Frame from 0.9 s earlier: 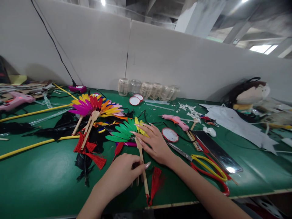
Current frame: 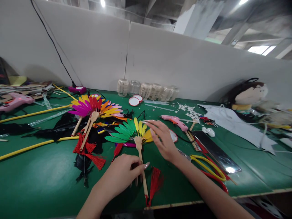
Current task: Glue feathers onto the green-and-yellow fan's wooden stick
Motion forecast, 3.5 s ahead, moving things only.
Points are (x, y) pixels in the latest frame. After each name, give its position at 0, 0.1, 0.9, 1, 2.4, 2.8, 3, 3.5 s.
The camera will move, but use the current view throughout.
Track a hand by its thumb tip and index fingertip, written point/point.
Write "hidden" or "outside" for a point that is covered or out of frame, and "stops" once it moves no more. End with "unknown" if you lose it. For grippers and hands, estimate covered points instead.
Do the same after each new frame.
left hand: (147, 163)/(139, 177) (148, 163)/(139, 176) (153, 156)/(151, 151) (151, 158)/(151, 156) (136, 160)/(129, 163) (122, 159)/(117, 165) (116, 158)/(111, 164) (105, 150)/(102, 157)
right hand: (151, 133)/(144, 124) (160, 125)/(154, 118) (168, 131)/(143, 126) (168, 134)/(140, 129) (233, 180)/(208, 168) (258, 151)/(248, 157) (229, 158)/(228, 151) (223, 162)/(218, 147)

